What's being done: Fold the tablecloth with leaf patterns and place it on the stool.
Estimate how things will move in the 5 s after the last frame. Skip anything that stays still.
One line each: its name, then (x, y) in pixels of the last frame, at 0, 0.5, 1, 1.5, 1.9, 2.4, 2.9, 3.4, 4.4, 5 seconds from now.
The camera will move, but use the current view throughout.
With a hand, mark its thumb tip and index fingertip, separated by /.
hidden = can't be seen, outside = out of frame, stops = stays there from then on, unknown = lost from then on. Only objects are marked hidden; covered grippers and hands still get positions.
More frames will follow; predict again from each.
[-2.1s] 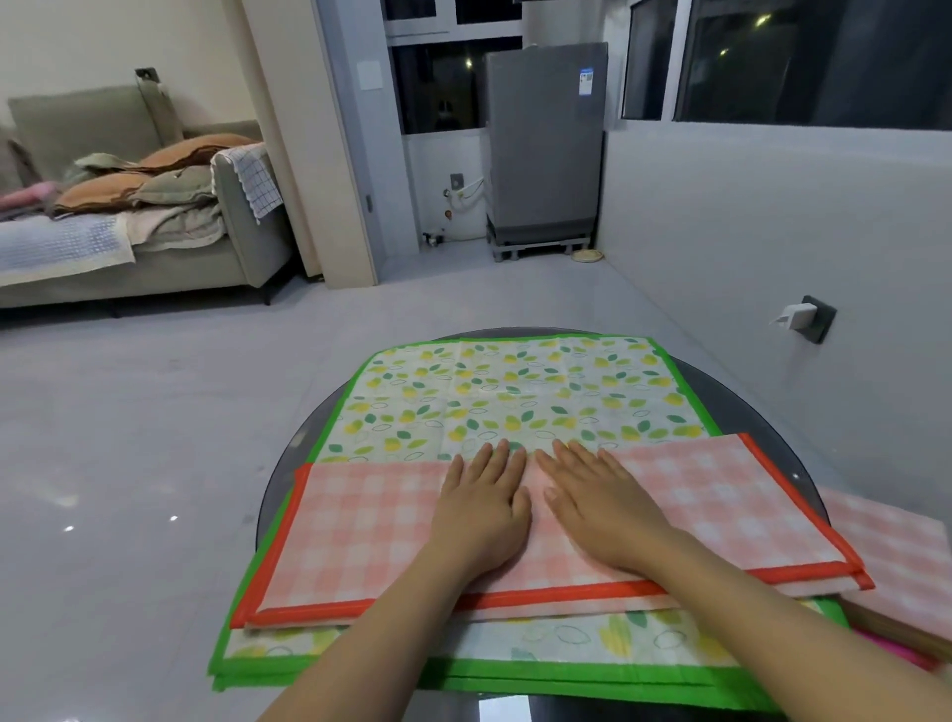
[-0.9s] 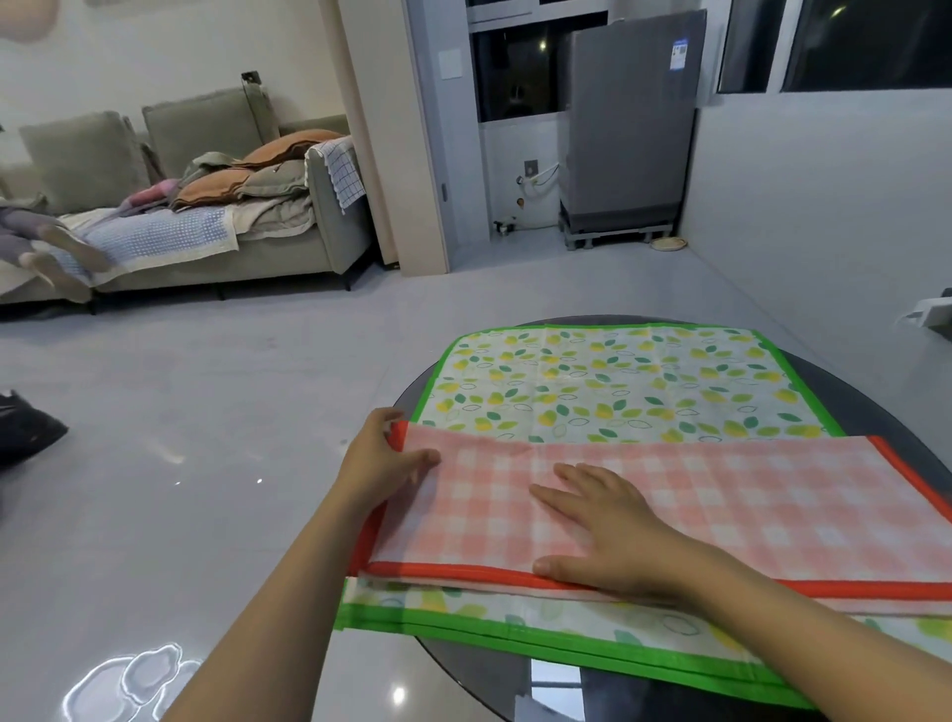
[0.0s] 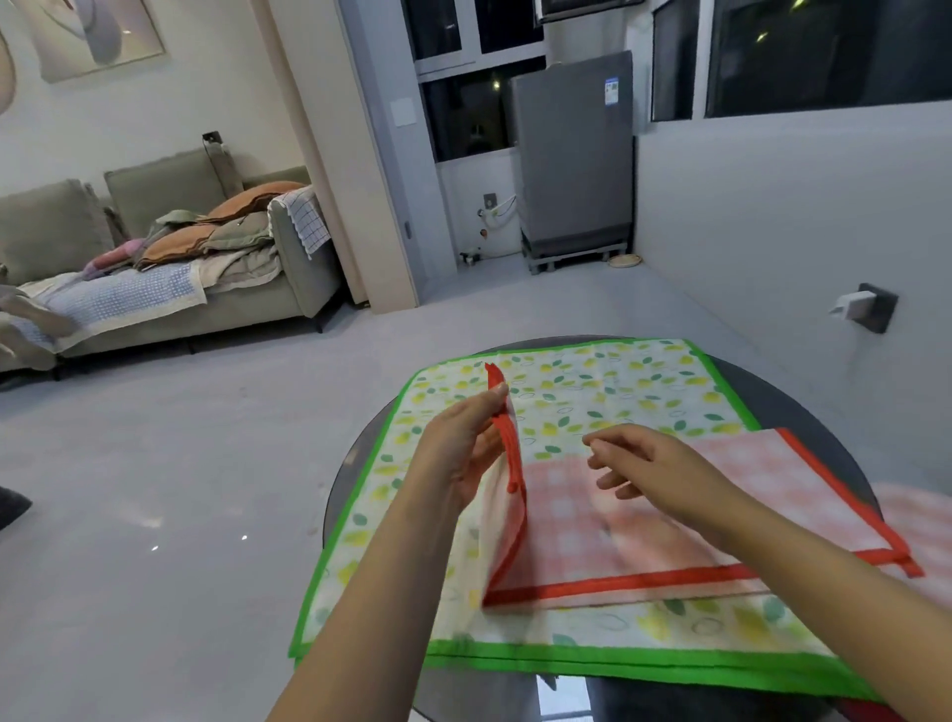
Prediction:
pink plaid tablecloth with red trim: (654, 521) (673, 518) (668, 520) (630, 504) (604, 496) (608, 496) (611, 494) (609, 490) (604, 477) (632, 539)
left hand: (508, 396)/(507, 409) (622, 468)/(603, 463) (579, 449)/(574, 445) (553, 486)/(538, 500) (551, 501)/(536, 475) (581, 527)/(560, 474) (590, 502)/(559, 492) (545, 451)/(519, 445) (536, 452)/(525, 457) (505, 440)/(535, 470)
right hand: (591, 442)/(577, 440) (625, 491)/(635, 479) (628, 546)/(643, 512) (664, 497)/(652, 473) (628, 469)/(606, 448) (622, 530)/(610, 470) (642, 507)/(641, 461) (648, 458)/(659, 445) (663, 445)/(672, 457) (689, 456)/(671, 465)

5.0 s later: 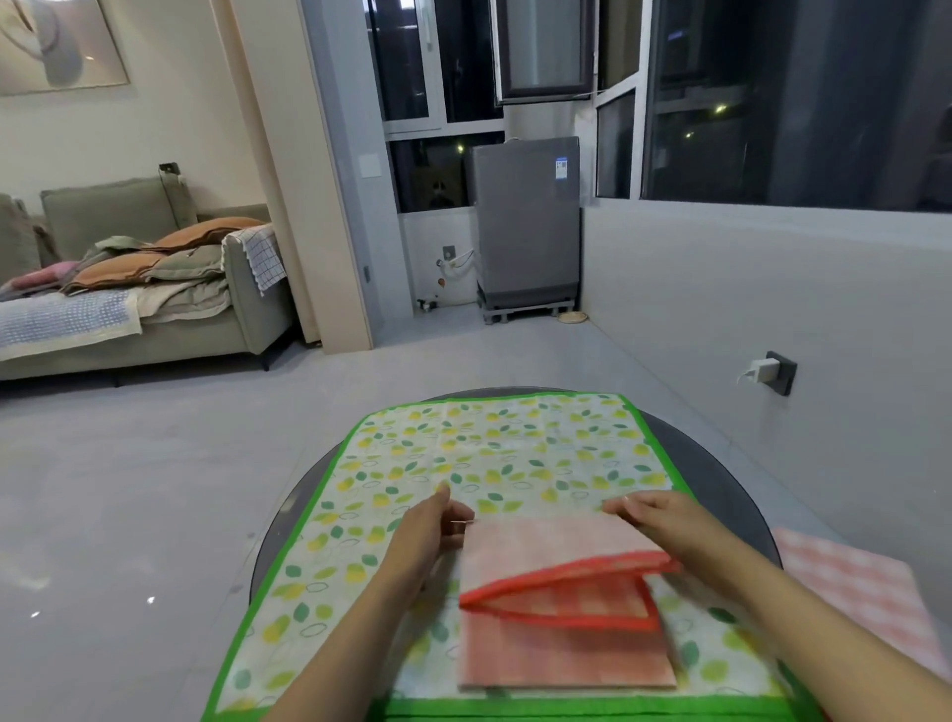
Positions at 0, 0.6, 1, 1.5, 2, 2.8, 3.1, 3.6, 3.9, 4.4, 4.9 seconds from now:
pink plaid tablecloth with red trim: (562, 588) (566, 595) (557, 603) (557, 603) (579, 595) outside outside (869, 573) (851, 584) (848, 592) (866, 585)
left hand: (446, 488)/(474, 519) (515, 533)/(505, 508) (547, 555)/(541, 505) (498, 542)/(447, 513) (498, 514)/(496, 510) (824, 378)/(831, 394) (855, 440)/(868, 448) (790, 586)/(786, 566) (780, 605)/(769, 582) (778, 618)/(769, 596) (811, 601)/(789, 581)
right hand: (617, 506)/(601, 514) (592, 523)/(576, 502) (564, 545)/(556, 501) (592, 536)/(621, 503) (625, 515)/(631, 518) outside outside (936, 630)/(949, 622) (916, 646)/(943, 641) (914, 653)/(930, 650) (928, 637)/(930, 622)

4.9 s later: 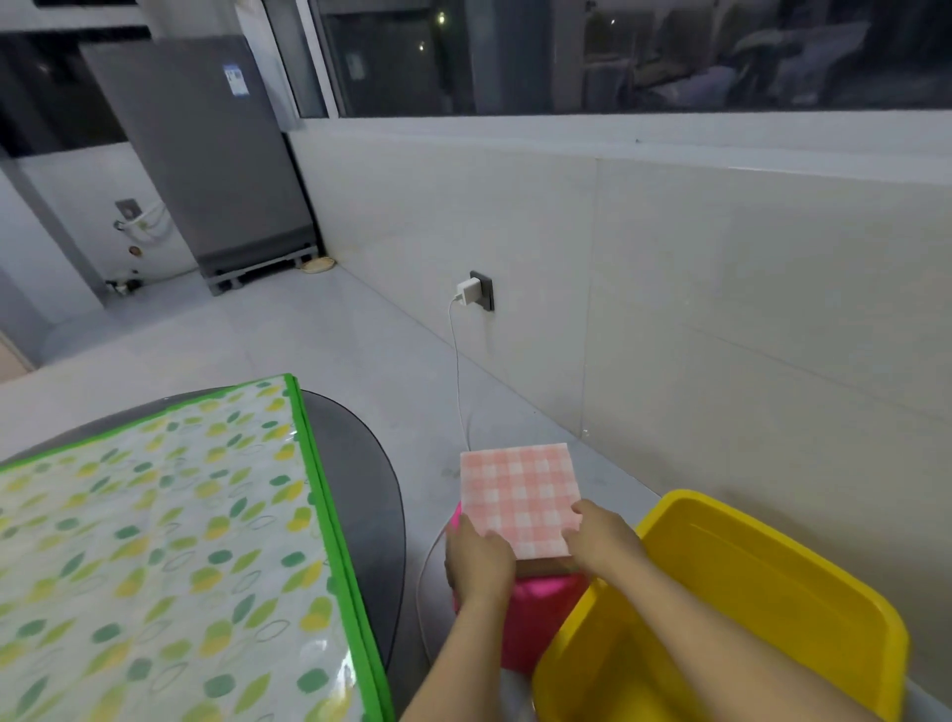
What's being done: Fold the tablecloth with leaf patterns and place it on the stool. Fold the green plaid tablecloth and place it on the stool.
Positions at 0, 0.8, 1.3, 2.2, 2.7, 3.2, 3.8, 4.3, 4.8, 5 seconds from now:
pink plaid tablecloth with red trim: (521, 499) (499, 524) stops
leaf-patterned tablecloth with green trim: (149, 558) (149, 558) (149, 558) (120, 596) (110, 651) (171, 615) (107, 632) (33, 680) stops
left hand: (482, 535)/(472, 516) (90, 717)/(125, 645) outside outside outside outside outside/(55, 685) outside/(40, 691) outside/(36, 696) outside/(33, 698)
right hand: (567, 523)/(573, 502) (164, 685)/(133, 644) outside outside outside (142, 535)/(154, 533) (60, 702)/(64, 652) outside/(71, 669) (278, 619)/(289, 544) (272, 620)/(290, 542)

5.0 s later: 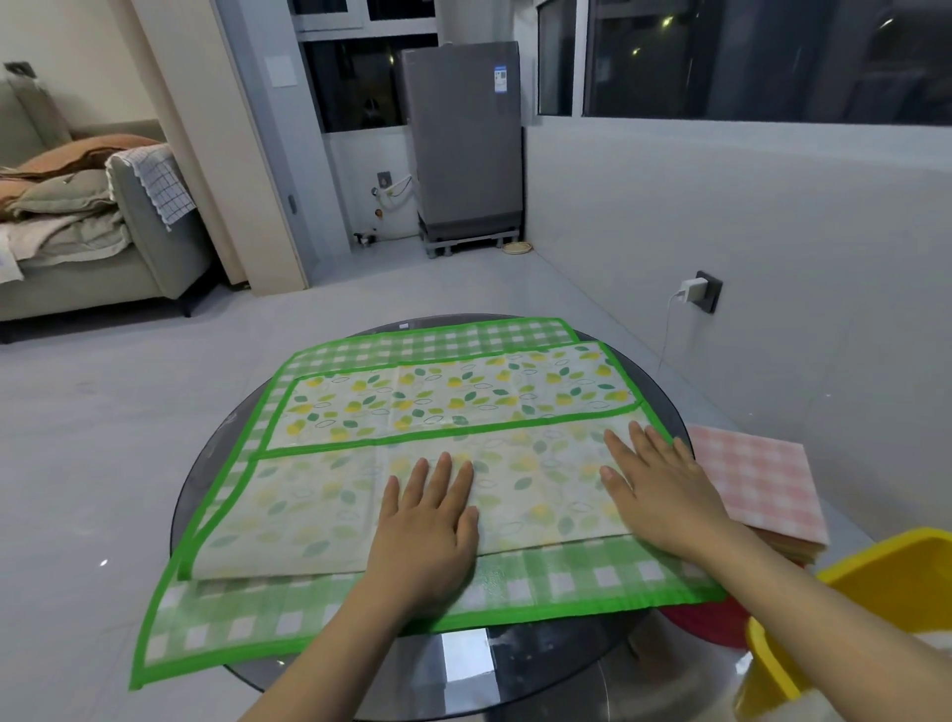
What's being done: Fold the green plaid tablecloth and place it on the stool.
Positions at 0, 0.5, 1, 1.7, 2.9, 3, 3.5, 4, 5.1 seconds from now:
leaf-patterned tablecloth with green trim: (454, 447) (454, 447) (454, 447) (454, 447) (453, 441) (457, 441) (467, 486) (467, 503) (464, 499)
left hand: (471, 498)/(467, 450) (470, 498)/(463, 450) (315, 505)/(316, 462) (405, 415)/(404, 394) (406, 322)/(400, 323) (403, 339)/(397, 338) (413, 505)/(409, 501) (419, 573)/(416, 561) (461, 459)/(457, 420)
right hand: (604, 462)/(607, 421) (483, 480)/(472, 439) (482, 483)/(470, 440) (475, 401)/(467, 380) (483, 297)/(482, 297) (487, 307)/(484, 307) (509, 479)/(509, 479) (522, 535)/(523, 529) (495, 452)/(492, 411)

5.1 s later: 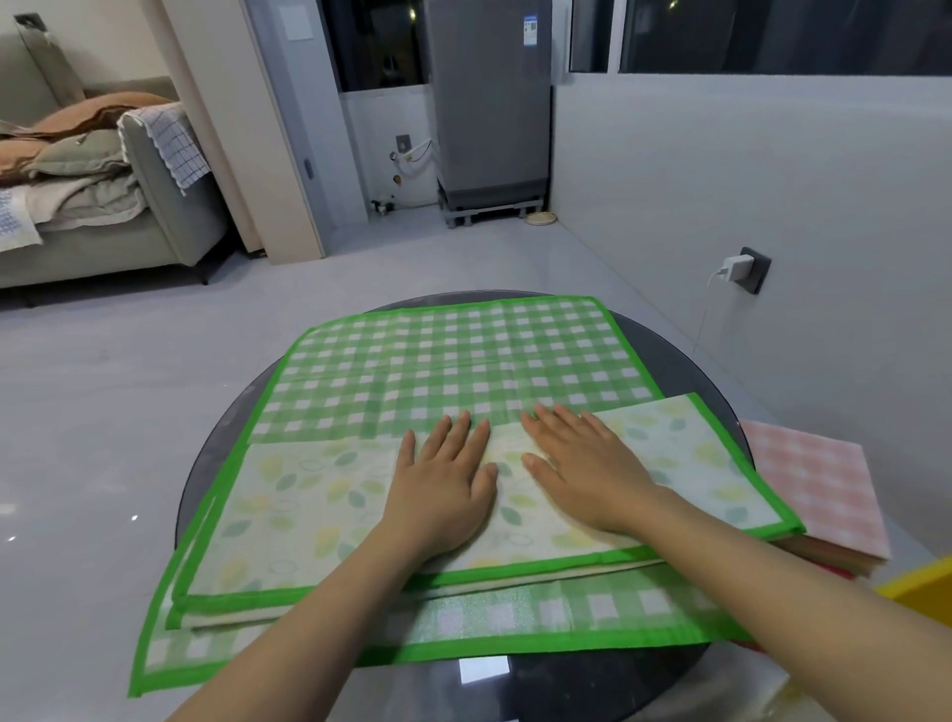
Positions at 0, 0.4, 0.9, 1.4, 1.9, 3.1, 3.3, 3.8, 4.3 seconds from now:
leaf-patterned tablecloth with green trim: (498, 499) (498, 499) (498, 499) (498, 499) (498, 499) (501, 500) (521, 501) (578, 491) (585, 489)
left hand: (489, 456)/(484, 411) (492, 456)/(485, 411) (486, 454)/(486, 411) (385, 462)/(385, 419) (319, 466)/(283, 436) (250, 401)/(264, 404) (326, 361)/(342, 381) (515, 413)/(502, 419) (545, 433)/(516, 432)
right hand: (527, 449)/(522, 402) (619, 426)/(630, 385) (507, 442)/(502, 398) (491, 448)/(480, 409) (471, 455)/(461, 412) (410, 522)/(411, 452) (460, 468)/(460, 432) (548, 427)/(554, 443) (551, 510)/(577, 490)

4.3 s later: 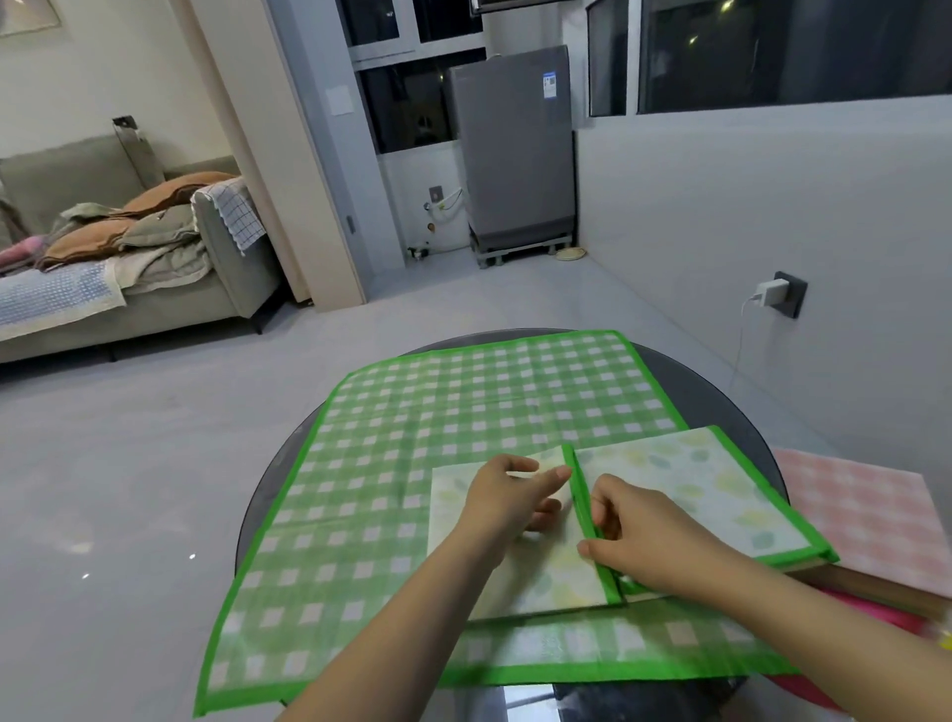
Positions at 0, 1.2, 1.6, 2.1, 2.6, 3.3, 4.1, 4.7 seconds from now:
leaf-patterned tablecloth with green trim: (610, 521) (518, 506) (522, 502) (535, 500) (536, 497) (534, 484) (549, 548) (554, 552)
left hand: (567, 466)/(541, 466) (483, 506)/(459, 481) (509, 521)/(486, 471) (492, 481)/(489, 488) (467, 452)/(448, 447) (459, 441)/(457, 456) (436, 449)/(464, 483) (519, 487)/(520, 451)
right hand: (576, 542)/(600, 522) (538, 471)/(519, 448) (531, 523)/(533, 466) (577, 469)/(575, 426) (576, 448)/(596, 443) (582, 435)/(591, 436) (597, 429)/(590, 467) (548, 472)/(536, 441)

